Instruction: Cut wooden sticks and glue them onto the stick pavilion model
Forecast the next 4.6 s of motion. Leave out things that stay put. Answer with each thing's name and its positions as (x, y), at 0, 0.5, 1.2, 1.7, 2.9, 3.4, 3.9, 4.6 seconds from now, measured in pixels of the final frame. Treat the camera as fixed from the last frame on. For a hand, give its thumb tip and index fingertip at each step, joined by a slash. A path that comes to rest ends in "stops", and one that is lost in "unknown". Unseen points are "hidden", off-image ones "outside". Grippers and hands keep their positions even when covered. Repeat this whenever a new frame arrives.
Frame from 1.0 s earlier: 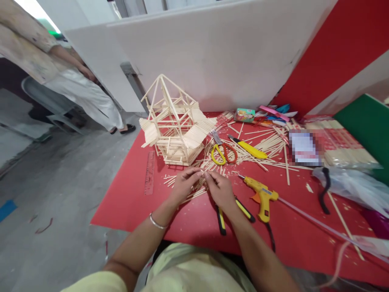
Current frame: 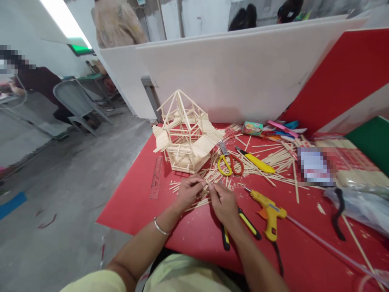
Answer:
left hand: (206, 183)/(207, 187) (207, 181)/(205, 190) (199, 186)/(194, 188) (191, 211)/(191, 190) (172, 169)/(173, 165) (175, 172)/(175, 169) (187, 190)/(186, 193) (185, 193)/(190, 193)
right hand: (210, 186)/(208, 193) (214, 185)/(209, 195) (203, 189)/(201, 196) (175, 179)/(178, 182) (208, 195)/(206, 195) (206, 199)/(204, 200) (203, 199)/(201, 199) (202, 195)/(203, 183)

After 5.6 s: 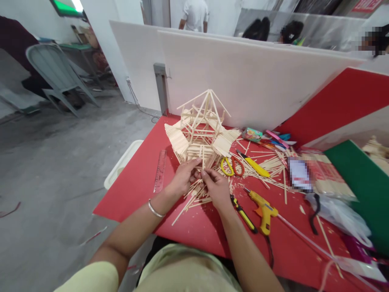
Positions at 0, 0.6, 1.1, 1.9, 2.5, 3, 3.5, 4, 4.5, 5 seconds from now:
short wooden stick: (203, 159) (202, 158) (202, 159) (201, 161) (200, 162) (200, 162) (200, 162) (201, 162) (201, 161) (207, 197)
left hand: (201, 159)/(202, 164) (204, 156)/(203, 160) (204, 156)/(201, 161) (204, 156)/(198, 161) (204, 156)/(198, 161) (204, 156)/(198, 161) (204, 156)/(198, 161) (202, 155)/(200, 160) (199, 154)/(199, 161) (214, 202)/(210, 203)
right hand: (203, 171)/(200, 171) (202, 168)/(198, 170) (201, 166)/(198, 168) (201, 163)/(197, 168) (201, 163)/(198, 169) (201, 163)/(197, 168) (202, 163)/(197, 169) (202, 163)/(197, 168) (203, 165)/(198, 169) (214, 207)/(214, 215)

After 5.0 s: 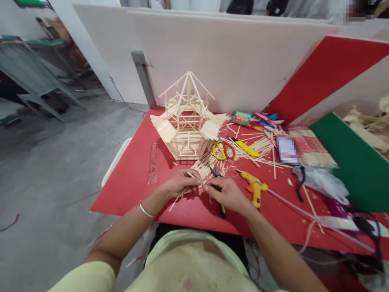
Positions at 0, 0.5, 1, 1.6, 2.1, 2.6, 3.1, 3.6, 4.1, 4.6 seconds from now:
black and yellow cutting pliers: (219, 182) (219, 182) (219, 182) (223, 201) (214, 185) (213, 184) (218, 187) (220, 191) (224, 195) (225, 203)
short wooden stick: (198, 180) (214, 198) (200, 172) (196, 168) (198, 168) (198, 168) (203, 174) (204, 179) stops
left hand: (204, 183)/(201, 185) (214, 198)/(217, 202) (206, 173)/(205, 174) (200, 168)/(199, 169) (203, 170)/(200, 174) (201, 172)/(201, 177) (205, 176)/(203, 184) (206, 183)/(206, 186) (206, 175)/(205, 182) (207, 178)/(208, 181)
right hand: (206, 188)/(207, 195) (220, 200)/(223, 203) (219, 203)/(233, 183) (223, 226)/(211, 211) (217, 202)/(220, 179) (215, 199)/(218, 180) (219, 202)/(220, 181) (223, 205)/(222, 182) (229, 212)/(220, 192) (228, 226)/(217, 208)

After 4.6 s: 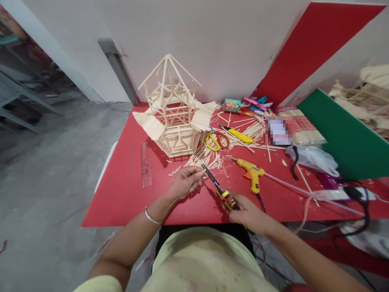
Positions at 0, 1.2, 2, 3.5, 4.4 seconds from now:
black and yellow cutting pliers: (225, 195) (217, 183) (224, 186) (218, 189) (218, 189)
short wooden stick: (202, 172) (199, 170) (202, 170) (191, 146) (182, 139)
left hand: (203, 172)/(205, 175) (204, 173)/(203, 179) (202, 173)/(205, 177) (184, 144)/(187, 145) (183, 134)/(182, 136)
right hand: (231, 217)/(218, 201) (221, 196)/(220, 176) (229, 201)/(222, 178) (190, 154)/(186, 157) (182, 141)/(178, 145)

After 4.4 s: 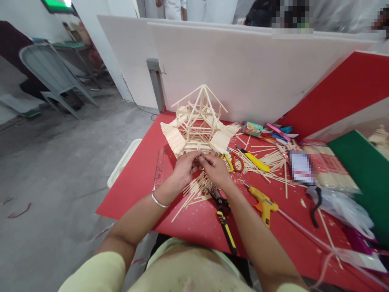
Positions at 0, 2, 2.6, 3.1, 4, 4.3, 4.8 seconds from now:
scissors with yellow and red handles: (232, 161) (232, 161) (232, 161) (226, 158) (228, 211) (226, 214) (222, 210)
short wooden stick: (200, 157) (202, 170) (203, 172) (211, 174) (207, 184) (205, 185) (199, 186)
left hand: (202, 152)/(200, 153) (204, 164)/(203, 166) (207, 173)/(207, 173) (214, 177)/(214, 177) (209, 189)/(214, 188) (205, 191)/(209, 192) (200, 190)/(203, 193)
right hand: (200, 158)/(195, 160) (249, 197)/(247, 192) (264, 204)/(269, 199) (227, 157)/(233, 151) (221, 213)/(226, 195) (217, 216)/(220, 198) (213, 213)/(218, 194)

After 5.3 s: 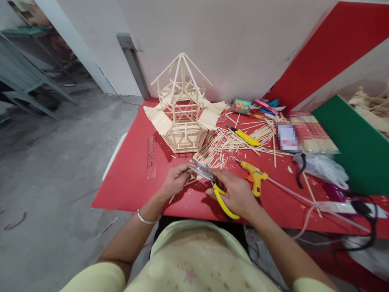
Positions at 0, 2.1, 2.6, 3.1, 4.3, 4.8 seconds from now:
scissors with yellow and red handles: (216, 186) (215, 152) stops
yellow hot glue gun: (255, 175) (255, 175) (255, 174) hidden (201, 111) (201, 110)
short wooden stick: (191, 167) (201, 161) (191, 145) (190, 139) (185, 132) (185, 131)
left hand: (194, 169)/(197, 170) (203, 161)/(200, 162) (193, 149)/(191, 149) (191, 144)/(187, 139) stops
right hand: (208, 191)/(211, 173) (217, 158)/(221, 154) (255, 186)/(261, 184) unknown

